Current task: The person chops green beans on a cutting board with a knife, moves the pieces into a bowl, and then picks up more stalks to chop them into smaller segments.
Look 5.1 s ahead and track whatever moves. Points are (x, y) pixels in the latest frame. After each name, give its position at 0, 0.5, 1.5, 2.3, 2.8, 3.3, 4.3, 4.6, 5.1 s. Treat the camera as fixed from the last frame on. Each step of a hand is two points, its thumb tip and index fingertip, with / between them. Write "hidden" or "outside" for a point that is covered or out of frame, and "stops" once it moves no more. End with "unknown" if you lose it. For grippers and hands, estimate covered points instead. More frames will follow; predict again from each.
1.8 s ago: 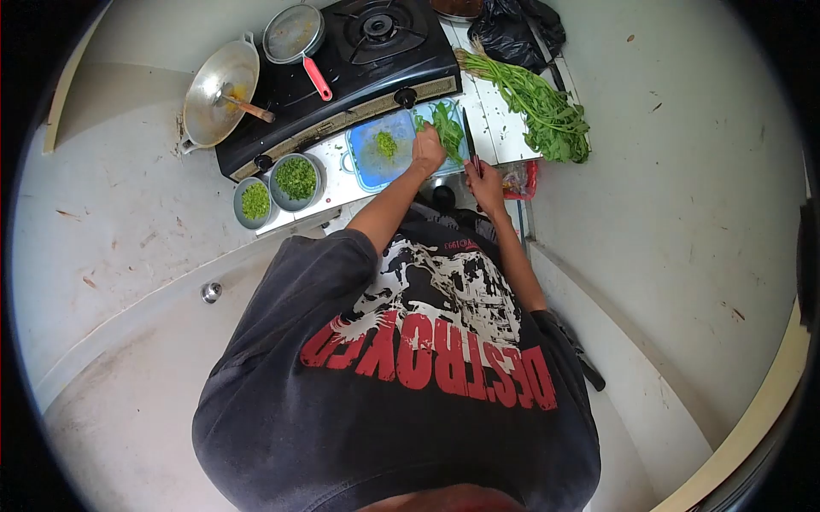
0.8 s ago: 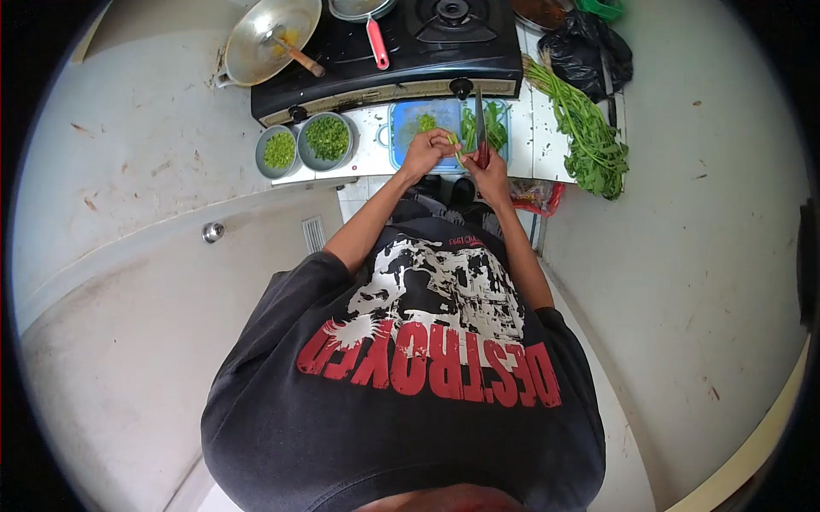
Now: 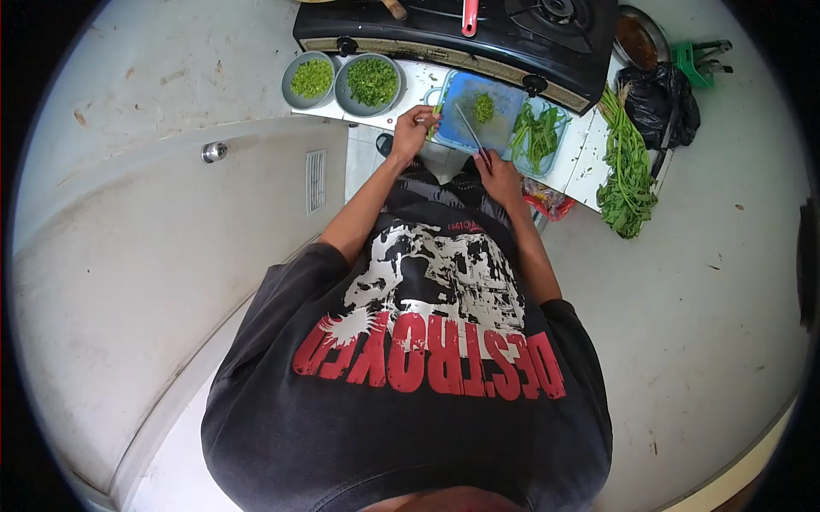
green vegetable stalk: (434, 120) (420, 96) (440, 109) (455, 119) stops
left hand: (438, 117)/(439, 110) (416, 101)/(420, 96) (436, 112)/(438, 108) (457, 118)/(456, 114) stops
right hand: (476, 155)/(487, 161) (483, 141)/(493, 147) (483, 143)/(491, 150) (491, 153)/(500, 158) (480, 160)/(493, 166) (473, 160)/(486, 163) (462, 141)/(473, 147) (470, 157)/(481, 162) (463, 151)/(475, 158)

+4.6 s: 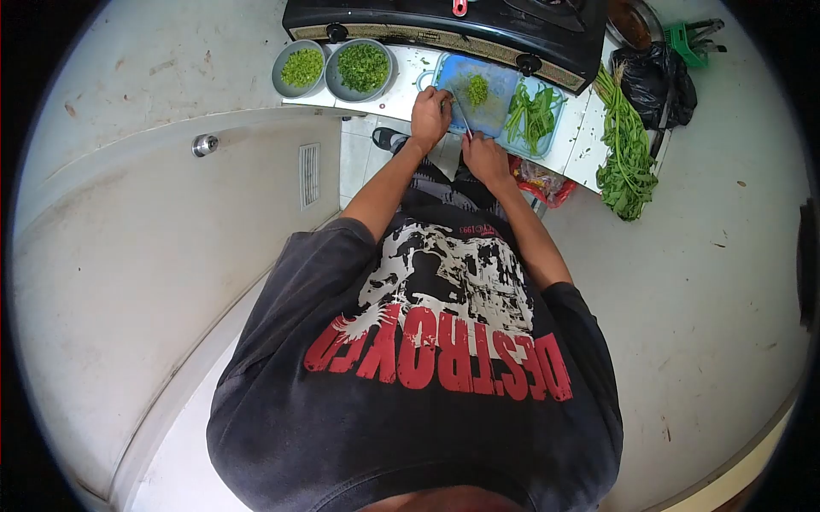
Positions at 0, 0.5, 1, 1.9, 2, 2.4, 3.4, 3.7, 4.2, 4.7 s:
right hand: (465, 138)/(477, 143) (458, 132)/(470, 139) (461, 135)/(474, 142) (461, 136)/(473, 142) (459, 137)/(472, 143) (454, 123)/(466, 129) (452, 122)/(464, 128) (461, 143)/(472, 148) (453, 127)/(465, 134) (456, 135)/(468, 141)

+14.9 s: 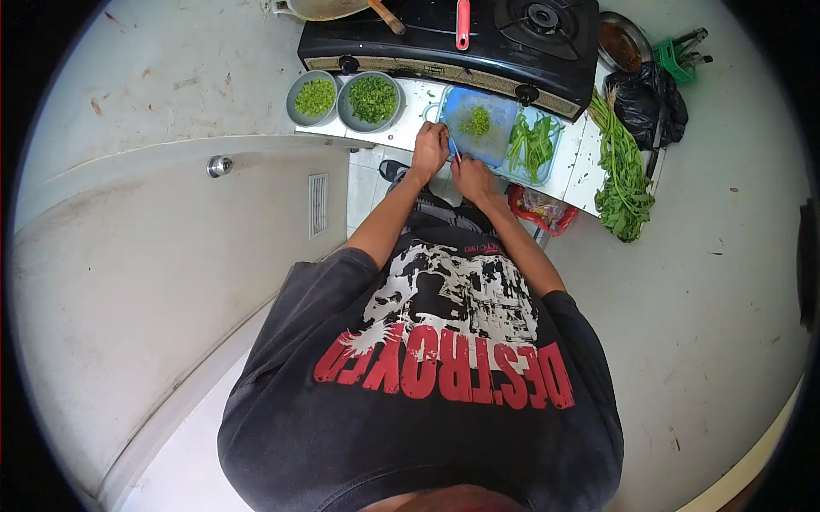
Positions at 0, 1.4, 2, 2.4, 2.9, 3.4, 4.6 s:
kitchen knife with red handle: (454, 146) (452, 145) (456, 154) (454, 148) (466, 138) (478, 143) (458, 133)
left hand: (443, 135)/(445, 132) (443, 136)/(445, 134) (442, 135)/(445, 133) (442, 136)/(445, 133) (443, 139)/(445, 134) (453, 125)/(454, 122) (452, 122)/(455, 121)
right hand: (454, 161)/(465, 166) (451, 157)/(461, 163) (458, 169)/(467, 175) (453, 160)/(463, 166) (466, 158)/(475, 163) (473, 154)/(484, 158) (450, 148)/(462, 158)

